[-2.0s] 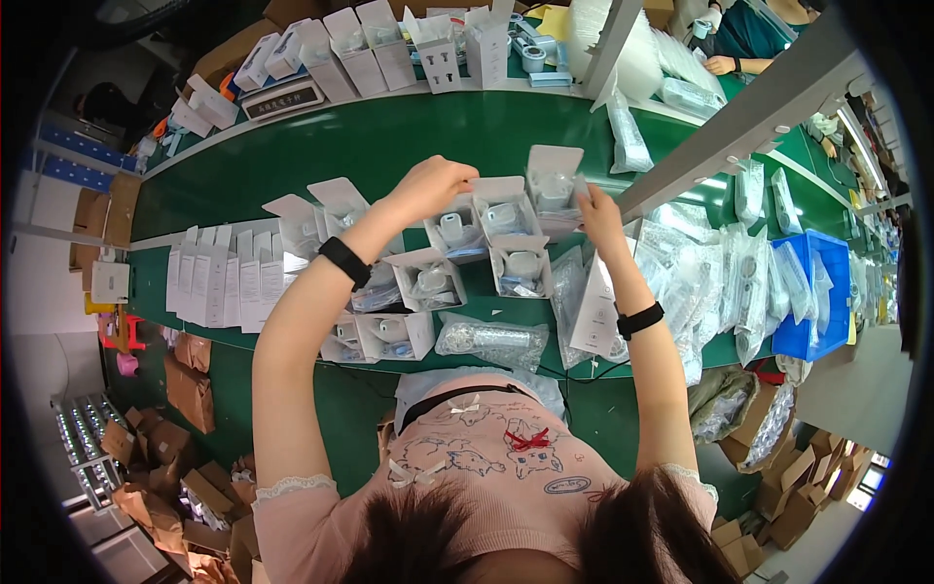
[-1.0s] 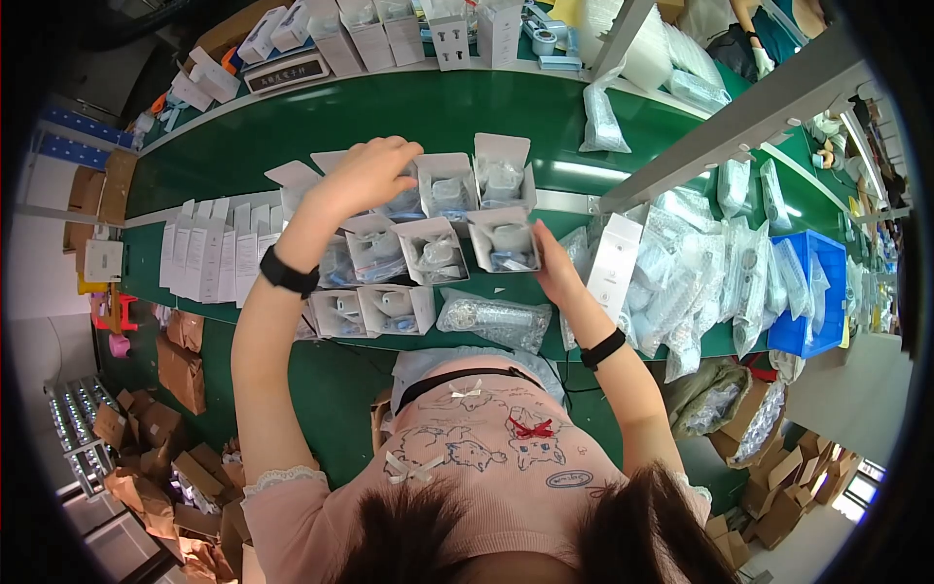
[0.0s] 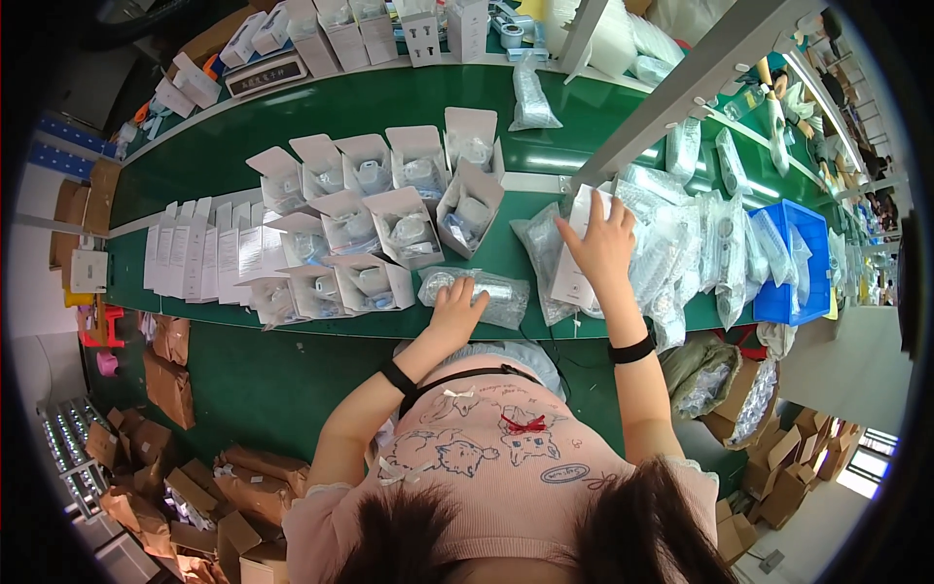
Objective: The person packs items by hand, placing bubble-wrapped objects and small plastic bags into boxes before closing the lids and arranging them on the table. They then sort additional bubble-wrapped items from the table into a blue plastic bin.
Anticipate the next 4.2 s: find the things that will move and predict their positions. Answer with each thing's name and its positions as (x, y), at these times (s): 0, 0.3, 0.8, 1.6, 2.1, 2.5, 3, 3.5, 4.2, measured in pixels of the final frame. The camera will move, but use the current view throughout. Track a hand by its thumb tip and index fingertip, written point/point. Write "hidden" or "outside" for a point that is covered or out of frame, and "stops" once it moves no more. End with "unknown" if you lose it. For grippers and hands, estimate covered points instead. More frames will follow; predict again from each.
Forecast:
open white product box: (581, 251) (582, 253) (553, 258) (604, 321) (622, 255) (621, 240) (655, 254) (707, 252) (747, 240)
bubble-wrapped handheld fan: (530, 98) (530, 98) (504, 87) (637, 105) (669, 216) (654, 219) (640, 260) (665, 247) (719, 245)
left hand: (476, 325)/(482, 294) (531, 327)/(522, 267) (541, 358)/(524, 278) (553, 368)/(599, 308) (577, 300)/(557, 235) (571, 284)/(539, 232) (578, 298)/(554, 241) (656, 289)/(615, 229) (677, 281)/(678, 231)
right hand: (552, 236)/(578, 193) (583, 274)/(609, 216) (509, 93)/(531, 80) (621, 157)/(643, 73) (661, 214)/(687, 206) (607, 241)/(642, 194) (628, 285)/(628, 263) (792, 280)/(793, 273) (799, 301)/(802, 298)

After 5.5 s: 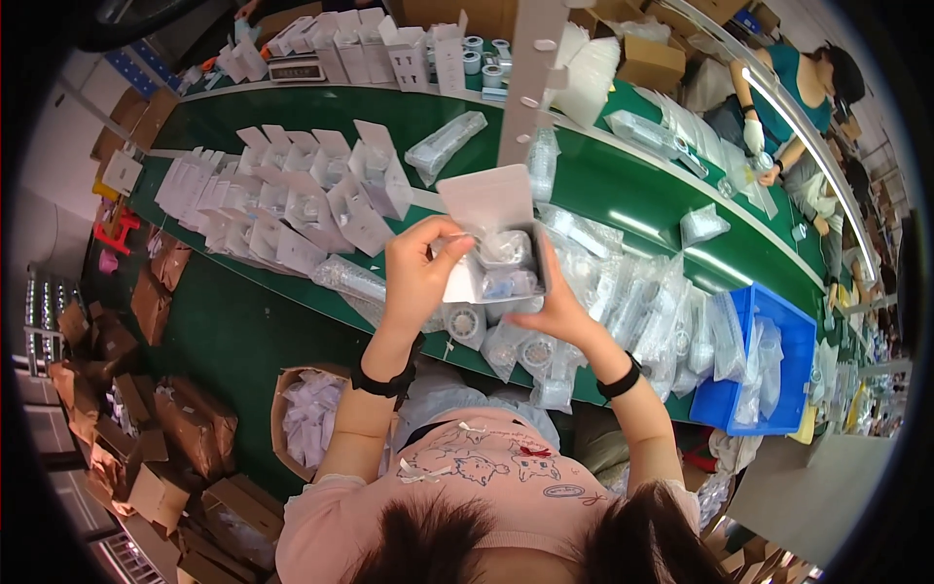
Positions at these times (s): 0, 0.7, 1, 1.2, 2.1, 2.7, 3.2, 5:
open white product box: (496, 251) (419, 180) (406, 173) stops
pair of open white boxes: (266, 155) (266, 155) (266, 155) (266, 155) (266, 155) (266, 155) (266, 155) (250, 83)
pair of open white boxes: (317, 161) (317, 161) (317, 161) (317, 161) (317, 161) (317, 161) (317, 161) (302, 88)
bubble-wrapped handheld fan: (504, 248) (425, 178) (410, 182) (410, 182) (410, 182) (410, 182) hidden hidden
bubble-wrapped handheld fan: (541, 164) (541, 164) (541, 164) (541, 164) (508, 269) hidden hidden hidden
left hand: (463, 245)/(454, 240) (397, 308)/(397, 300) (401, 294)/(401, 286) (418, 298)/(418, 288) (439, 300)/(438, 281) (363, 338)/(365, 316) (160, 215)/(157, 201) (314, 84)/(315, 85)
right hand: (507, 306)/(536, 231) (430, 228)/(447, 184) (568, 207)/(566, 200) (536, 161)/(516, 137) (500, 290)/(533, 291) (414, 261)/(413, 244) (327, 207)/(326, 188) (373, 93)/(380, 90)

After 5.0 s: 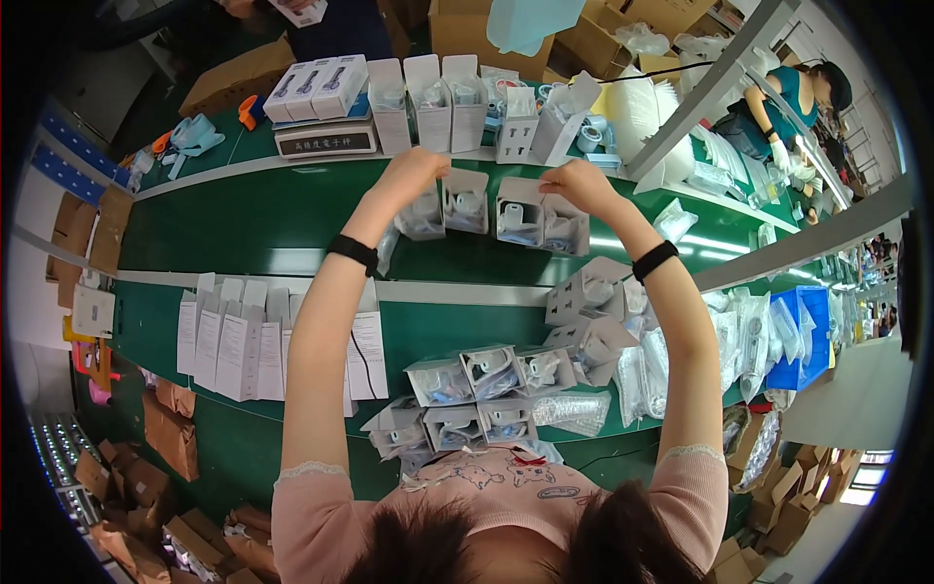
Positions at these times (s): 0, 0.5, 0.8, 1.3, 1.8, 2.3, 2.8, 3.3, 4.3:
open white product box: (593, 350) (593, 350) (593, 350) (593, 350) (593, 350) (593, 350) (598, 352) (684, 236) (619, 257)
open white product box: (636, 292) (636, 292) (639, 304) (628, 237) (593, 221) (601, 235) stops
open white product box: (590, 291) (590, 291) (589, 294) (582, 230) (555, 187) (573, 183) stops
pair of open white boxes: (442, 206) (428, 174) stops
pair of open white boxes: (541, 219) (522, 175) stops
pair of open white boxes: (518, 371) (518, 371) (518, 371) (518, 371) (518, 371) (518, 371) (524, 370) (542, 349) (599, 219)
bubble-wrapped handheld fan: (385, 251) (385, 251) (363, 227) (324, 214) (433, 266) (472, 310) stops
left hand: (439, 172)/(438, 172) (338, 178)/(320, 157) (359, 254)/(344, 224) (307, 236)/(289, 222) (379, 305)/(380, 268) (442, 324)/(442, 295) (516, 359)/(517, 346) (514, 336)/(508, 334) (607, 178)/(597, 182)
right hand: (547, 192)/(549, 187) (619, 251)/(608, 220) (618, 287)/(617, 272) (587, 207)/(589, 198) (565, 175)/(559, 158) (601, 217)/(596, 183) (602, 348)/(604, 325) (700, 218)/(696, 216) (631, 251)/(649, 230)

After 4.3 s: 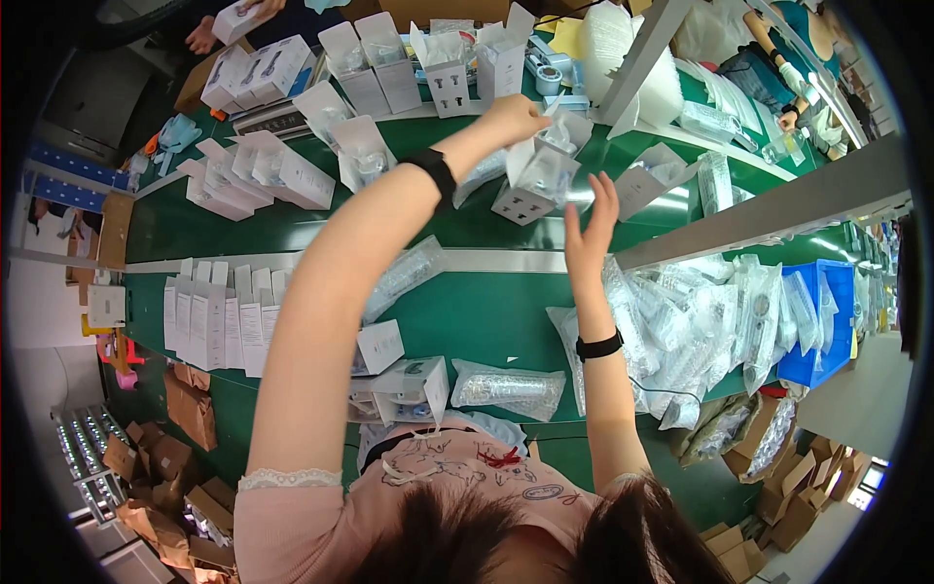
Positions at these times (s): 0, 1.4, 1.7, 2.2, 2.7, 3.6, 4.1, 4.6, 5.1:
pair of open white boxes: (540, 168) (337, 196) stops
pair of open white boxes: (372, 399) (372, 399) (372, 399) (372, 399) (348, 387) (306, 437) (537, 172) (471, 150) (327, 152)
open white product box: (419, 391) (419, 391) (419, 391) (419, 391) (411, 396) (796, 284) hidden hidden hidden
bubble-wrapped handheld fan: (479, 175) (523, 327) (601, 285) (504, 321) (512, 329) stops
left hand: (542, 118)/(534, 124) (451, 403)/(452, 322) (252, 412)/(210, 305) (292, 415)/(270, 377) (329, 382)/(328, 370) (192, 495)/(189, 498) (528, 114)/(523, 109) (474, 114)/(463, 108) (248, 415)/(197, 350)
right hand: (575, 205)/(598, 177) (551, 345)/(503, 286) (607, 277)/(601, 247) (504, 332)/(502, 294) (417, 392)/(403, 374) (844, 297)/(842, 287) (769, 185)/(769, 184) (780, 215)/(801, 202) (418, 397)/(406, 332)

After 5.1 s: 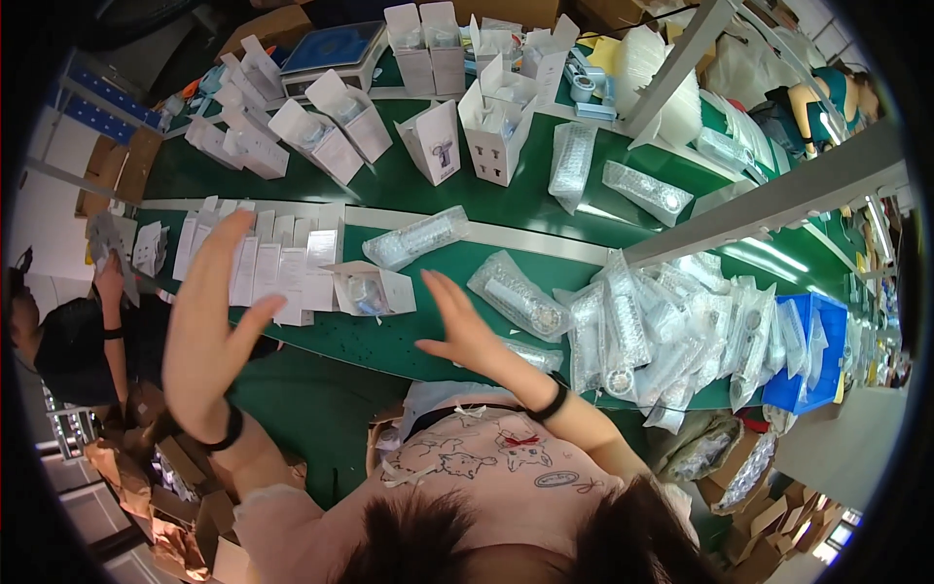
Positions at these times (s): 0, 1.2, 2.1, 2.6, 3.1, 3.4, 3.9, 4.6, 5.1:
open white product box: (371, 291) (754, 214) (663, 212) stops
bubble-wrapped handheld fan: (571, 165) (524, 180) (515, 239) (515, 239) (515, 239) (515, 239) (515, 239) (515, 239) hidden
bubble-wrapped handheld fan: (647, 191) (647, 191) (526, 156) (446, 272) (460, 285) (460, 285) (450, 264) (490, 299) hidden
left hand: (275, 310)/(246, 233) (523, 213)/(512, 174) (485, 181)/(489, 161) (451, 279)/(433, 254) (358, 268)/(331, 228) (407, 296)/(393, 250) (465, 255)/(452, 221) (509, 262)/(485, 225) (717, 331)/(724, 322)
right hand: (424, 346)/(425, 278) (746, 231)/(769, 235) (659, 372)/(668, 333) (493, 296)/(499, 263) (487, 322)/(493, 302) (494, 408)/(505, 379) (651, 494)/(668, 480) (648, 389)/(682, 376) (774, 414)/(779, 407)

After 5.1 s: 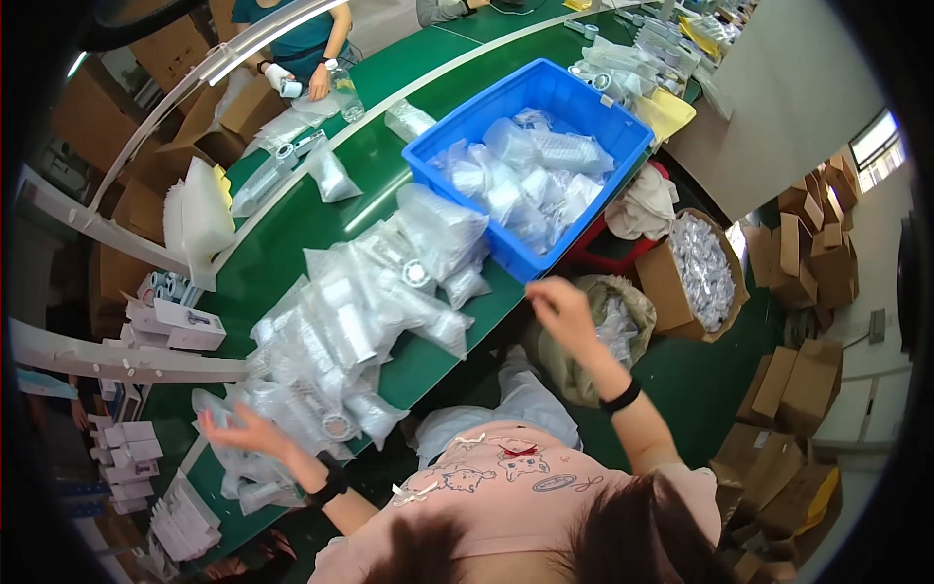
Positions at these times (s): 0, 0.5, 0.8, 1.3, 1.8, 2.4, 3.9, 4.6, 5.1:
bubble-wrapped handheld fan: (562, 150) (562, 150) (543, 116) (544, 121) (544, 121) (544, 121) hidden hidden hidden
bubble-wrapped handheld fan: hidden (536, 103) (536, 103) (517, 166) (504, 147) (504, 147) hidden hidden hidden
bunch of small plastic bags: hidden hidden (565, 155) (565, 155) (555, 174) (544, 169) (260, 379) (199, 500) (214, 484)
left hand: (234, 404)/(205, 411) (542, 273)/(539, 252) (546, 253)/(545, 236) (536, 220)/(539, 192) (540, 181)/(513, 176) (533, 168)/(510, 175) (276, 333)/(268, 311) (199, 490)/(201, 481) (219, 476)/(205, 468)
right hand: (529, 303)/(525, 290) (517, 214)/(500, 212) (553, 145)/(543, 143) (594, 201)/(595, 189) (551, 186)/(569, 177) (543, 171)/(553, 180) (293, 314)/(286, 301) (201, 486)/(205, 479) (211, 490)/(210, 454)

